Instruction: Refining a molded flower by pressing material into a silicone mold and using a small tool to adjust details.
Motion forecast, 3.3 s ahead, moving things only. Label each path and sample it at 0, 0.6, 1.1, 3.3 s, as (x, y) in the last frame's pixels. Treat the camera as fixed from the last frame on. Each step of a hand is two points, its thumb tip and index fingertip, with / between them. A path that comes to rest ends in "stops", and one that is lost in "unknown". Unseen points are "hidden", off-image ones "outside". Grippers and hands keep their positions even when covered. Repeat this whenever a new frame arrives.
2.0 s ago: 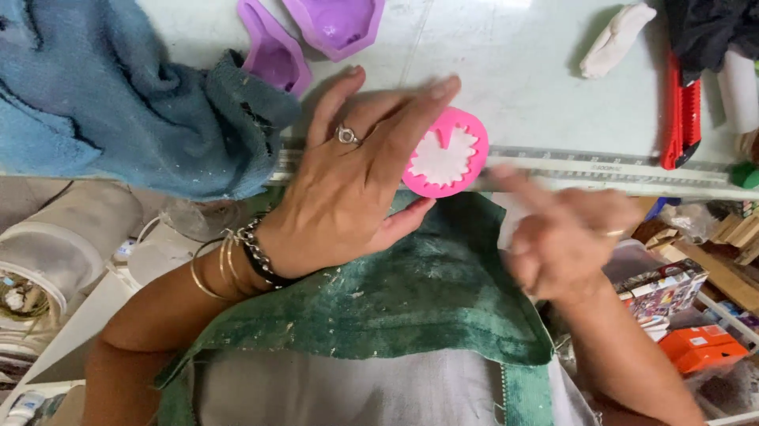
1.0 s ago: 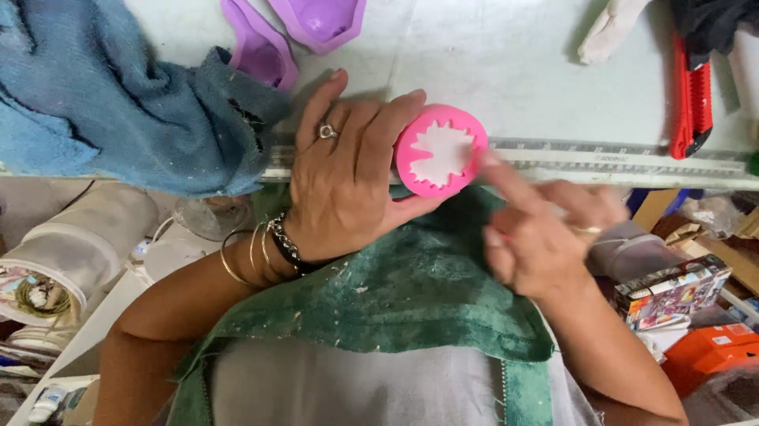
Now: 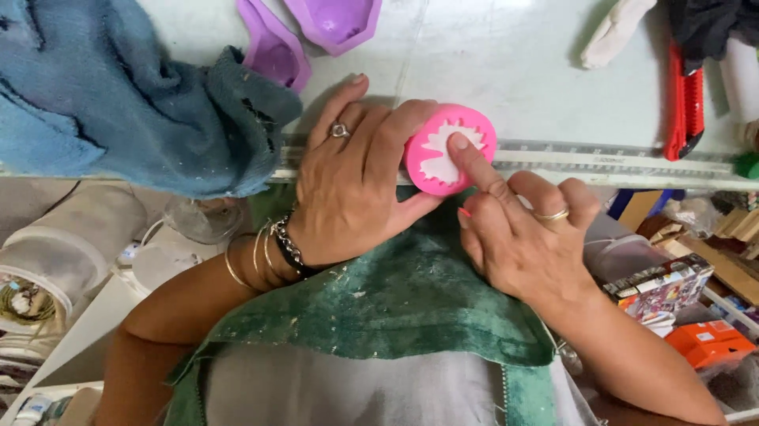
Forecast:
left hand: (465, 165)/(427, 105) (466, 164)/(431, 106) (455, 169)/(467, 107) (483, 179)/(432, 92)
right hand: (475, 207)/(496, 222) (464, 199)/(481, 215) (486, 201)/(500, 227) (482, 208)/(495, 199)

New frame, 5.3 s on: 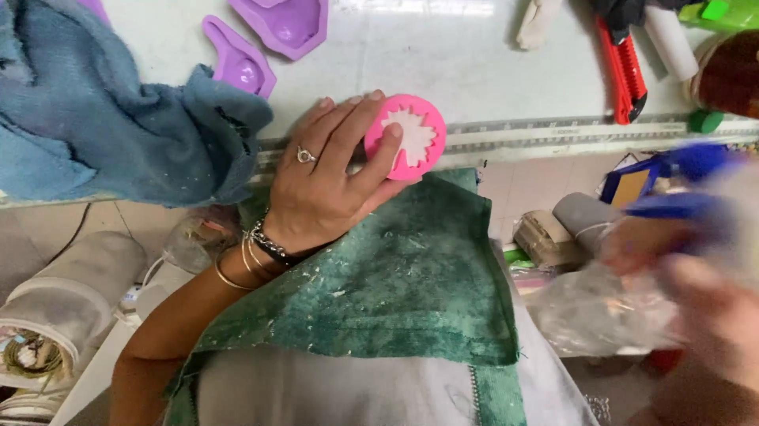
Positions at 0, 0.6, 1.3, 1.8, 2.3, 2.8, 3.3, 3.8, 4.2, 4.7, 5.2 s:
clear spray bottle with blue nozzle: hidden (541, 233) (644, 273) hidden hidden hidden hidden hidden hidden hidden hidden
left hand: (423, 173)/(394, 129) (422, 172)/(394, 131) (416, 179)/(388, 132) (425, 184)/(377, 108) (431, 178)/(382, 104) (429, 169)/(378, 99) (419, 163)/(372, 97) (417, 165)/(367, 93) (419, 164)/(362, 91) (429, 172)/(381, 89) (441, 164)/(374, 94)

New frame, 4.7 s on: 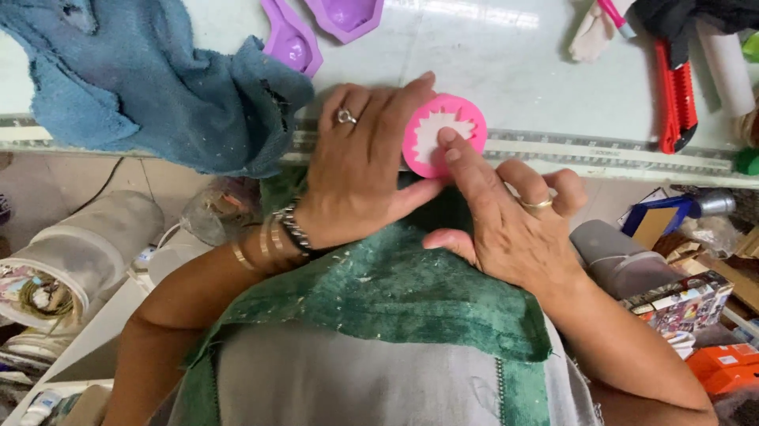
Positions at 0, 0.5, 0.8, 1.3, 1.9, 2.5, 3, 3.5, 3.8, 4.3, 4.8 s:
round pink silicone mold with white clay: (445, 136) (447, 134) (450, 136) (454, 136) (458, 147) (464, 135) stops
left hand: (456, 174)/(423, 82) (470, 167)/(415, 87) (470, 159)/(422, 79) (453, 167)/(430, 66) (476, 178)/(432, 88) (488, 176)/(450, 80) (481, 161)/(444, 80) (462, 143)/(443, 75) (472, 155)/(444, 76) (455, 145)/(444, 81) (456, 149)/(445, 80)
right hand: (419, 247)/(456, 143) (404, 243)/(455, 135) (409, 253)/(449, 150) (412, 254)/(447, 140) (420, 252)/(461, 149) (492, 235)/(533, 162) (448, 236)/(483, 144) (420, 234)/(454, 142) (425, 242)/(457, 136) (414, 233)/(467, 132) (407, 242)/(464, 133)

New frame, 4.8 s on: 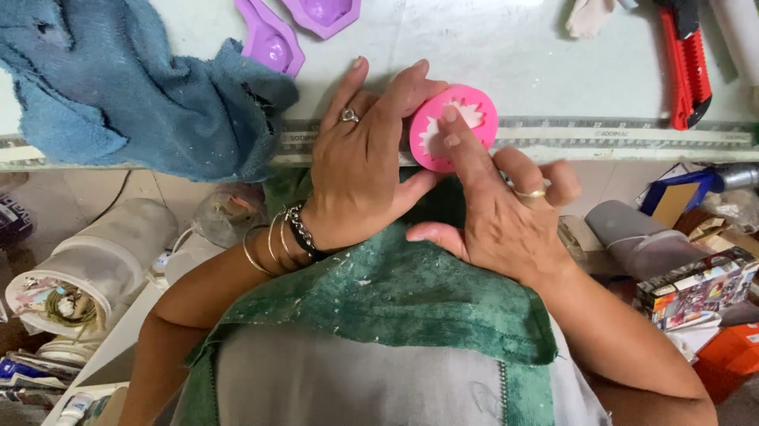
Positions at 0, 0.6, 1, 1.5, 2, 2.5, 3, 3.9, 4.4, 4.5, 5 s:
round pink silicone mold with white clay: (453, 128) (456, 130) (459, 130) (462, 130) (465, 131) (469, 131) (465, 129) (462, 125) (466, 125) (468, 127) (456, 127)
left hand: (446, 143)/(425, 72) (438, 145)/(425, 79) (468, 150)/(428, 81) (466, 143)/(436, 78) (474, 138)/(429, 81) (464, 155)/(436, 83) (460, 142)/(431, 81) (480, 149)/(430, 81) (466, 143)/(441, 70) (462, 141)/(451, 69) (480, 148)/(443, 75)
right hand: (399, 242)/(453, 126) (400, 234)/(467, 126) (412, 259)/(470, 133) (405, 236)/(468, 126) (392, 256)/(464, 141) (369, 248)/(466, 129) (385, 250)/(458, 140) (416, 250)/(479, 143) (410, 240)/(466, 137) (428, 246)/(468, 143) (474, 251)/(517, 142)

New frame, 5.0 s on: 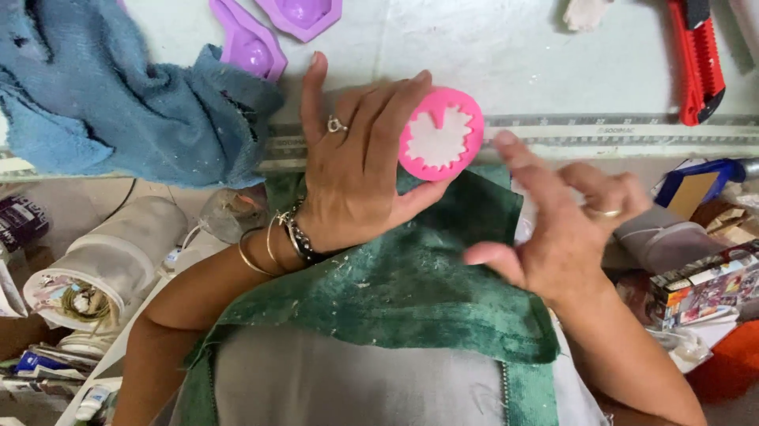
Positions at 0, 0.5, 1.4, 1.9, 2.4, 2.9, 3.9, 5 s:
round pink silicone mold with white clay: (440, 134) (437, 135) (453, 138) (453, 135) (455, 136) (456, 135) (450, 138) (448, 139)
left hand: (468, 154)/(422, 82) (473, 155)/(404, 84) (480, 161)/(421, 91) (468, 153)/(423, 93) (471, 156)/(419, 99) (475, 152)/(414, 94) (487, 158)/(425, 105) (479, 157)/(417, 90)
right hand: (462, 261)/(508, 146) (408, 257)/(450, 148) (410, 249)/(466, 129) (385, 253)/(465, 131) (401, 249)/(459, 124) (394, 256)/(452, 132) (431, 255)/(478, 167) (417, 266)/(461, 154)

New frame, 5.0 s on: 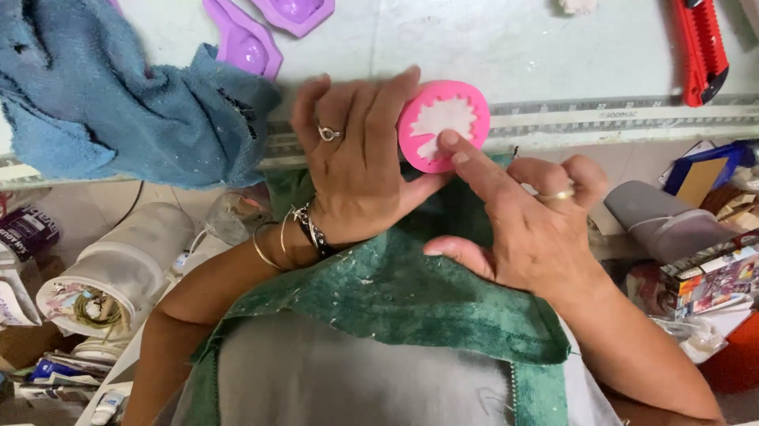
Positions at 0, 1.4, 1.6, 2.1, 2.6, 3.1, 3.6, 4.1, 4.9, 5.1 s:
round pink silicone mold with white clay: (444, 127) (430, 119) (428, 121) (437, 117) (432, 117) (428, 120) (446, 120) stops
left hand: (476, 144)/(411, 77) (450, 121)/(407, 70) (451, 124)/(408, 70) (463, 141)/(413, 62) (466, 130)/(405, 56) (444, 125)/(405, 65) (471, 168)/(415, 58) (467, 127)/(408, 58) (443, 126)/(431, 62) (450, 127)/(439, 70)
right hand: (418, 256)/(458, 142) (378, 233)/(450, 120) (390, 241)/(450, 129) (416, 224)/(457, 120) (459, 208)/(470, 161) (403, 215)/(460, 124) (461, 206)/(528, 114) (411, 233)/(463, 106) (407, 230)/(456, 106) (426, 229)/(455, 143)

